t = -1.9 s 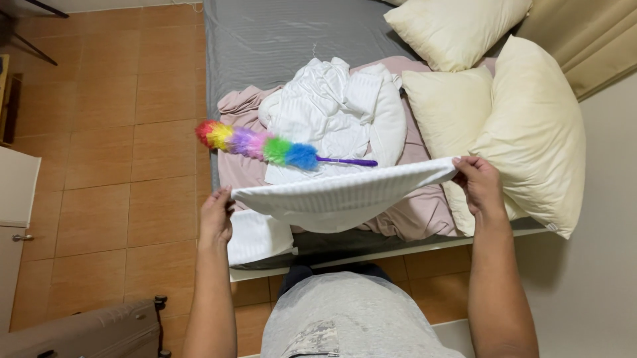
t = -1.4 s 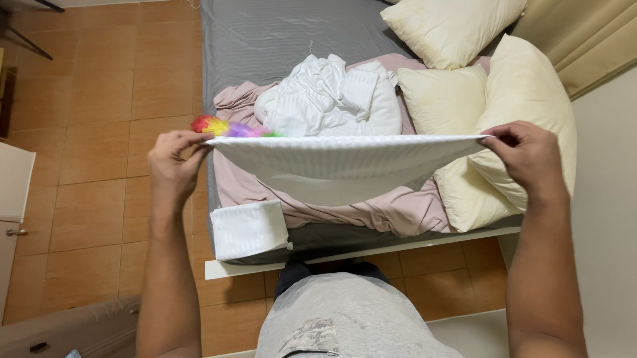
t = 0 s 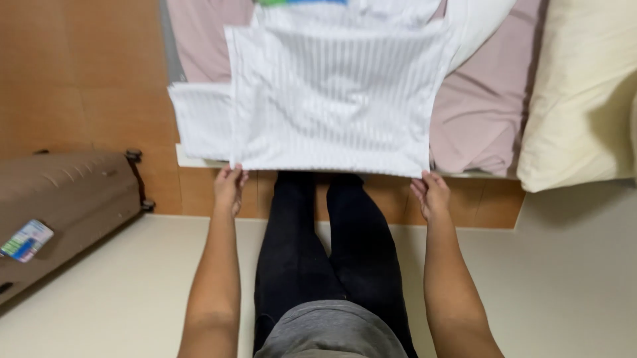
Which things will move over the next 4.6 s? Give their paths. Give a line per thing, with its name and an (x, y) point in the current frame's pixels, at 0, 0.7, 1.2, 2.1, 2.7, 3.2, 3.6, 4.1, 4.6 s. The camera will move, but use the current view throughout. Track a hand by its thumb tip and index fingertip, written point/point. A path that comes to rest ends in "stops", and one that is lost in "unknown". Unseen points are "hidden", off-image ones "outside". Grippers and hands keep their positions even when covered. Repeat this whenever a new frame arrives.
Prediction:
white striped pillowcase: (333, 99) (328, 71) (320, 73) (325, 103) (401, 192) (436, 186) (477, 222) (321, 328) (393, 354)
left hand: (238, 166)/(238, 166) (325, 155)/(325, 149) (320, 155)/(322, 149) (285, 130)/(294, 135) (299, 144)/(303, 118) (131, 28)/(175, 13) unknown
right hand: (425, 173)/(424, 173) (331, 150)/(333, 142) (327, 153)/(323, 141) (376, 170)/(388, 149) (574, 175)/(536, 162) outside unknown

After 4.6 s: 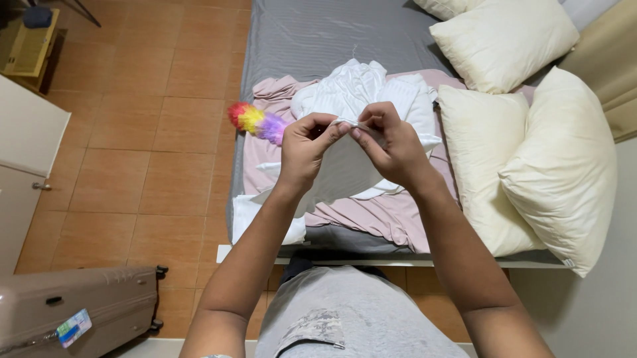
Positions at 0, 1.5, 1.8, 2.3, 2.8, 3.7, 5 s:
white striped pillowcase: (343, 169) (346, 182) (365, 202) (344, 236) (341, 208) (341, 213) (345, 224)
left hand: (343, 128)/(344, 124) (337, 160)/(328, 141) (309, 218)/(315, 206) (315, 224)/(320, 210) (310, 195)/(296, 188) (316, 179)/(306, 178) (302, 238)/(292, 237)
right hand: (353, 135)/(359, 122) (350, 142)/(354, 139) (391, 162)/(395, 163) (391, 208)/(394, 212) (378, 196)/(381, 187) (372, 192)/(375, 195) (395, 238)/(396, 239)

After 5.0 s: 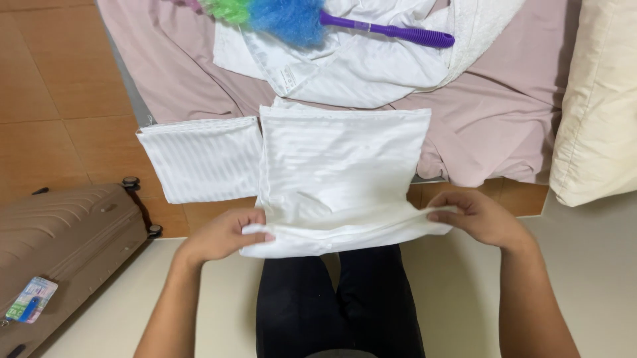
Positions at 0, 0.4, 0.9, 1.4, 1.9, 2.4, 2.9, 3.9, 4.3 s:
white striped pillowcase: (343, 179) (340, 148) (346, 154) (346, 153) (350, 148) (352, 151) (347, 153) (332, 156) (331, 157)
left hand: (270, 231)/(255, 229) (271, 104)/(260, 99) (342, 146)/(345, 121) (274, 189)/(254, 179) (274, 192)/(267, 182) (287, 196)/(279, 186) (294, 200)/(284, 199) (274, 201)/(276, 196) (275, 203)/(275, 201)
right hand: (431, 211)/(431, 206) (421, 103)/(423, 106) (356, 146)/(356, 123) (338, 193)/(339, 186) (299, 201)/(295, 193) (307, 190)/(300, 187) (320, 117)/(308, 119) (264, 122)/(273, 118) (259, 124)/(267, 120)

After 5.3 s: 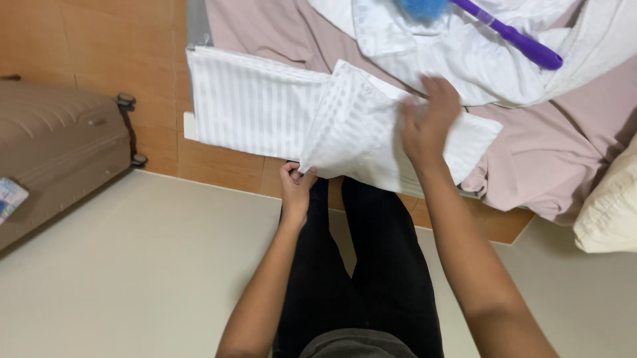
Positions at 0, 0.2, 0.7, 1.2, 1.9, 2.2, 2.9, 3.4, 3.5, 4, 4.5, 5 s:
white striped pillowcase: (393, 134) (388, 135) (389, 141) (391, 139) (406, 146) (463, 138) (416, 140) (421, 149) (425, 163) (414, 170) (424, 172) (398, 178)
left hand: (313, 166)/(305, 164) (323, 163)/(317, 159) (314, 161)/(300, 153) (409, 98)/(407, 81) (445, 115)/(427, 107) (480, 85)/(450, 102) (384, 159)/(370, 158) (392, 147)/(385, 144) (391, 163)/(388, 152) (394, 158)/(387, 159) (422, 156)/(421, 136) (402, 166)/(400, 142)
right hand: (407, 100)/(425, 79) (460, 171)/(468, 176) (441, 194)/(434, 192) (451, 182)/(442, 180) (398, 195)/(383, 181) (514, 218)/(514, 196) (456, 182)/(453, 185) (480, 162)/(483, 160) (476, 186)/(478, 170) (474, 173)/(464, 166) (466, 156)/(491, 140) (427, 170)/(440, 155)

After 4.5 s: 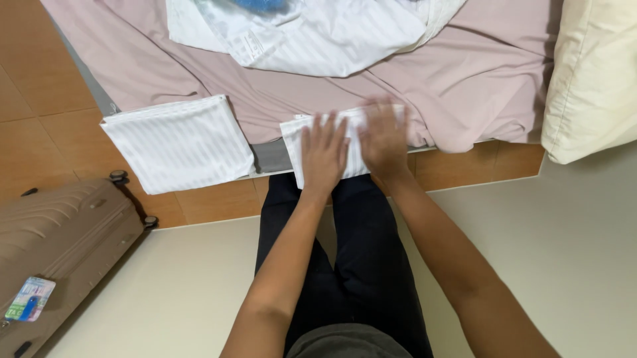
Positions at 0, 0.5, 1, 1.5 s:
white striped pillowcase: (348, 145) (331, 157) (272, 195) (188, 140)
left hand: (332, 132)/(320, 114) (323, 147)/(313, 126) (240, 219)/(248, 188) (137, 125)/(131, 119)
right hand: (371, 117)/(384, 95) (348, 142)/(354, 124) (302, 208)/(300, 193) (220, 114)/(226, 95)

